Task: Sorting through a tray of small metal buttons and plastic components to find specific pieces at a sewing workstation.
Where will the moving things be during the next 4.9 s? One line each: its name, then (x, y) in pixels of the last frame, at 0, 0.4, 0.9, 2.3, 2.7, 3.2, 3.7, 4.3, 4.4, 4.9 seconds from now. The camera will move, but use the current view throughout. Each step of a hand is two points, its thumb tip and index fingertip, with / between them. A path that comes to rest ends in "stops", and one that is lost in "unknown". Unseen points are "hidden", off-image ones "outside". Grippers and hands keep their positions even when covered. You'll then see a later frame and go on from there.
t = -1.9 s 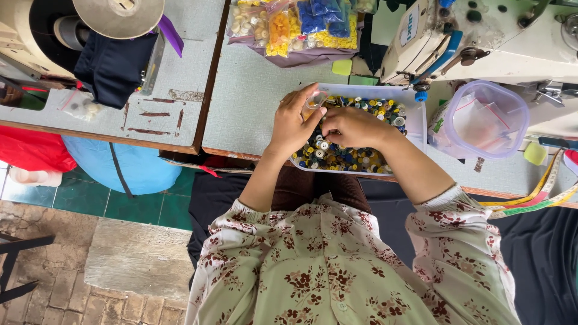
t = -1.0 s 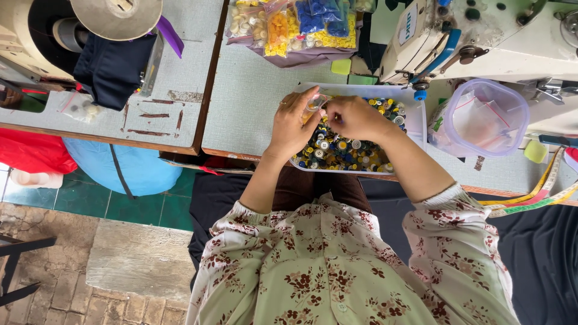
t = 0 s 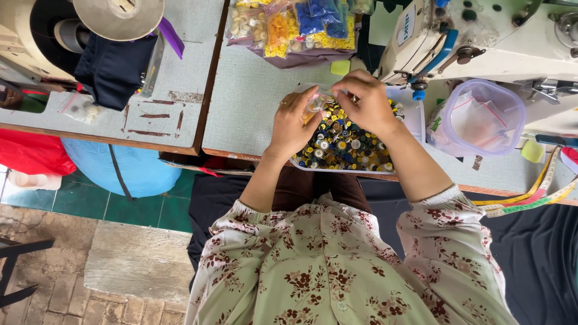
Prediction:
right hand: (335, 90)/(329, 87) (343, 99)/(334, 95) (333, 126)/(324, 123) (320, 137)/(317, 140) (327, 108)/(318, 108) (348, 122)/(342, 130) (330, 127)/(326, 127) (333, 129)/(329, 127) stops

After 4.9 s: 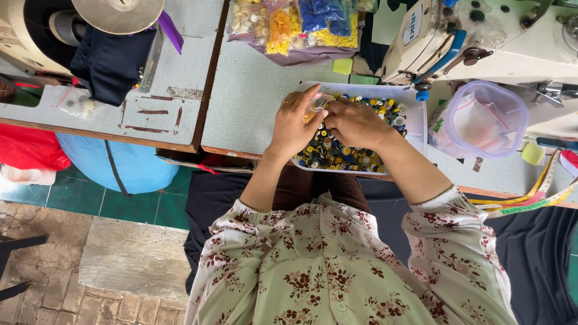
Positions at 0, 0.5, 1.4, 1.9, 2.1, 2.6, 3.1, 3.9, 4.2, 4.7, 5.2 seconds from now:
right hand: (333, 131)/(330, 129) (342, 99)/(338, 98) (327, 120)/(328, 121) (330, 122)/(325, 120) (322, 117)/(324, 120) (328, 116)/(327, 118) (332, 102)/(324, 98) (368, 100)/(353, 96) (362, 114)/(357, 103) (340, 125)/(336, 125) (332, 103)/(329, 98)

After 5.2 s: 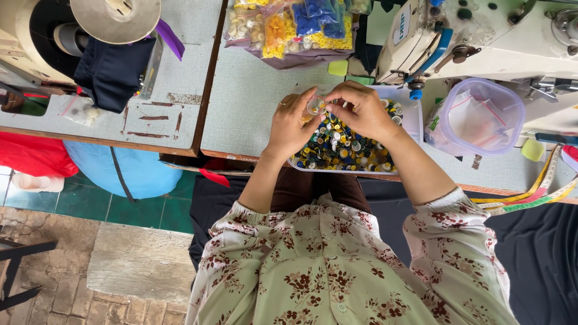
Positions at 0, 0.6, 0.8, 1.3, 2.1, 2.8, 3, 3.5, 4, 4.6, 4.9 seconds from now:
right hand: (329, 104)/(325, 99) (332, 119)/(328, 120) (330, 120)/(332, 120) (327, 118)/(323, 126) (336, 101)/(327, 101) (328, 137)/(326, 137) (330, 125)/(325, 128) (350, 108)/(340, 106) (346, 108)/(337, 106) (331, 119)/(329, 119) (340, 118)/(337, 122)

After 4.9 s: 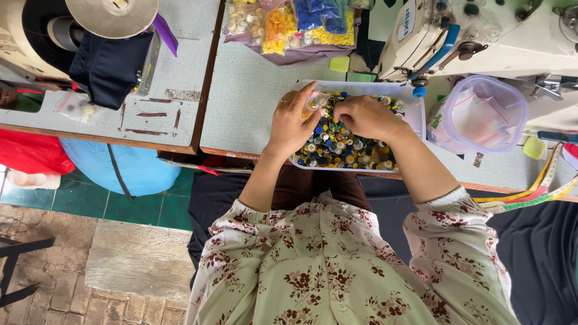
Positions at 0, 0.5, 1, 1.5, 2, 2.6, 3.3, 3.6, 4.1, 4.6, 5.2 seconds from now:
left hand: (320, 110)/(316, 84) (320, 109)/(315, 84) (324, 113)/(317, 85) (321, 111)/(316, 84) (321, 111)/(317, 84) (322, 111)/(317, 84) (314, 101)/(305, 74) (315, 102)/(307, 75) (315, 103)/(310, 77) stops
right hand: (340, 115)/(337, 119) (339, 123)/(335, 119) (323, 104)/(317, 102) (348, 127)/(343, 125) (341, 120)/(341, 122) (334, 101)/(330, 101) (339, 145)/(326, 137) (338, 119)/(320, 122) (341, 118)/(329, 120) (338, 134)/(330, 129) (334, 99)/(330, 99)

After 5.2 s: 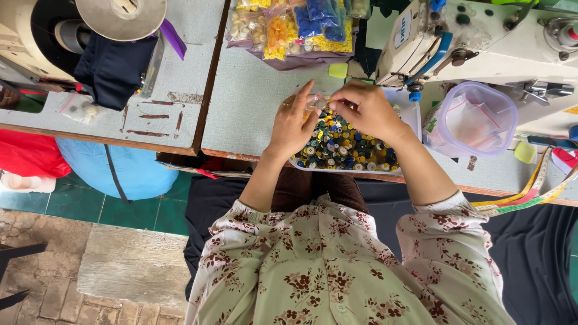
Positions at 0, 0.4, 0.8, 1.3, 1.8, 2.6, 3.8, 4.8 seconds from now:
small zip bag of orange buttons: (314, 105) (316, 108) (325, 109) (343, 121) (339, 119) (336, 109) (289, 6) (289, 6)
left hand: (317, 110)/(313, 82) (309, 112)/(314, 81) (332, 124)/(321, 100) (336, 116)/(336, 109) (332, 113)/(330, 112) (330, 110)/(330, 105) (320, 114)/(316, 96) (313, 119)/(316, 103)
right hand: (334, 102)/(329, 102) (326, 124)/(323, 109) (325, 104)/(329, 105) (339, 114)/(344, 97) (342, 117)/(347, 115) (335, 127)/(331, 116) (306, 31)/(315, 13) (360, 151)/(350, 138)

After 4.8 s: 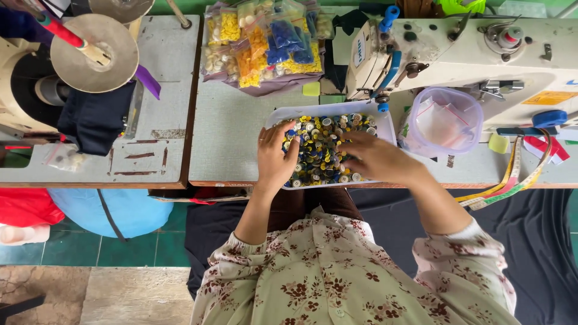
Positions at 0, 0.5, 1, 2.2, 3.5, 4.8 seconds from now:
small clear zip bag: hidden hidden (384, 128) (303, 129) stops
left hand: (296, 138)/(296, 123) (296, 135)/(295, 124) (316, 149)/(301, 123) (316, 143)/(301, 116) (310, 137)/(298, 113) (310, 137)/(300, 114)
right hand: (345, 163)/(334, 151) (419, 122)/(419, 109) (392, 143)/(387, 141) (310, 131)/(307, 128) (329, 150)/(326, 148) (348, 137)/(342, 137)

